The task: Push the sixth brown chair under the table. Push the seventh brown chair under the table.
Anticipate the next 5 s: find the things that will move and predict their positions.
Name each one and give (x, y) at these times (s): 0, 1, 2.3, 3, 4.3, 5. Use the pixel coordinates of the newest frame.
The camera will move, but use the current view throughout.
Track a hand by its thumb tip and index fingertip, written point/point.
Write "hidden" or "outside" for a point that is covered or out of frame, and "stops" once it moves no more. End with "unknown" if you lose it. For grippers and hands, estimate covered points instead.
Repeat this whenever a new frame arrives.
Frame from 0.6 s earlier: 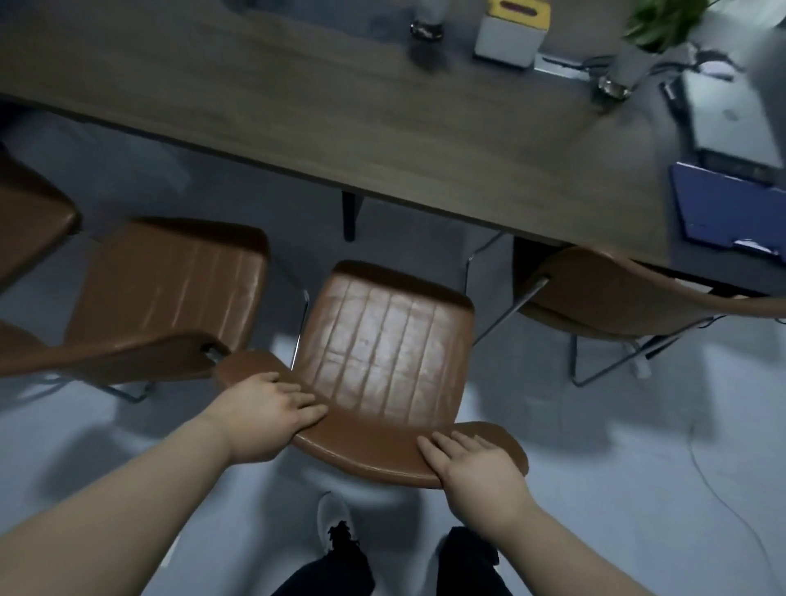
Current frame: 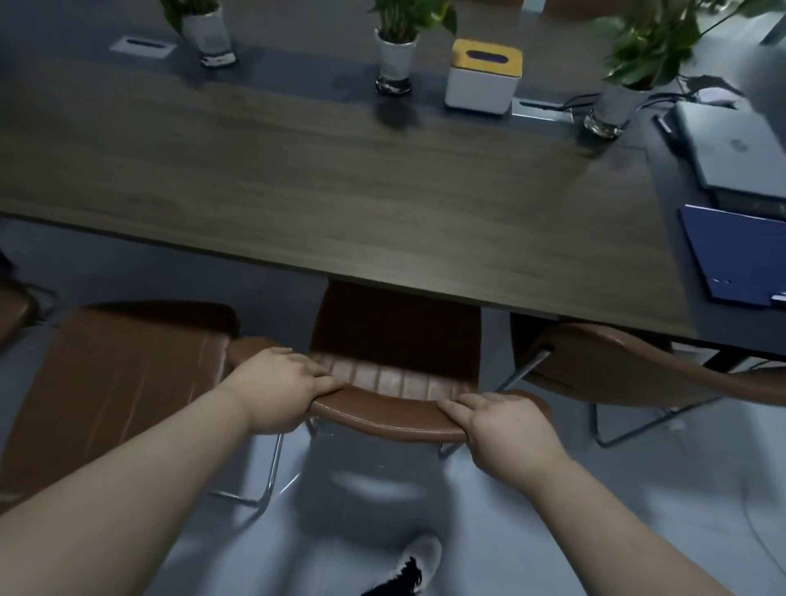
brown leather chair: (393, 375) (393, 334) (357, 320) (357, 320) (357, 320) hidden
brown leather chair: (123, 387) (123, 387) (136, 405) (146, 370) (179, 300) (95, 278)
left hand: (313, 404)/(344, 381) (340, 307)/(376, 271) outside outside outside outside
right hand: (480, 441)/(448, 407) (471, 348)/(447, 296) outside outside (103, 269)/(98, 246) outside

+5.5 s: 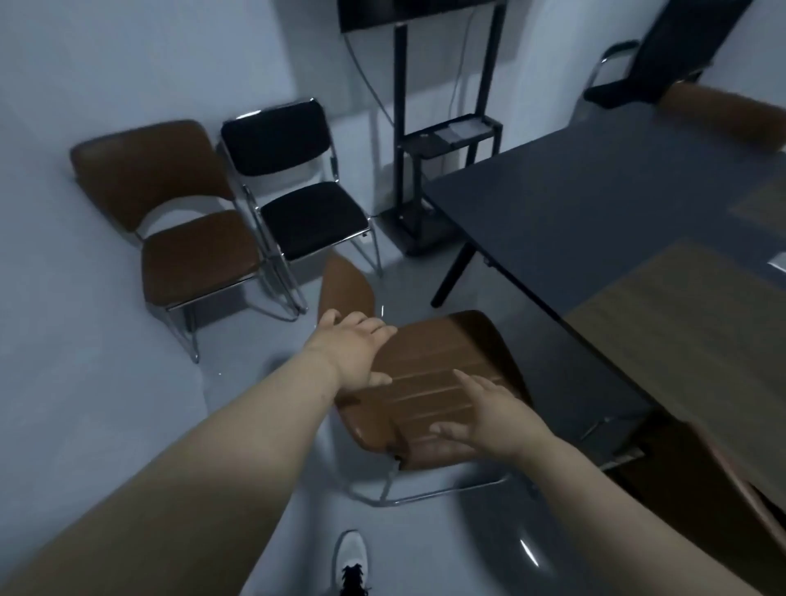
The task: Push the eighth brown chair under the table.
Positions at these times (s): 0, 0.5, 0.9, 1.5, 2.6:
brown leather chair: (418, 383) (407, 366) (418, 361) (480, 333) (500, 318)
left hand: (394, 375)/(396, 321) (294, 333)/(319, 310) (342, 298)/(366, 303) (429, 278)/(453, 275) (474, 258)/(488, 260)
right hand: (431, 426)/(454, 365) (331, 401)/(345, 351) (363, 400)/(361, 346) (497, 358)/(483, 316) (538, 323)/(537, 306)

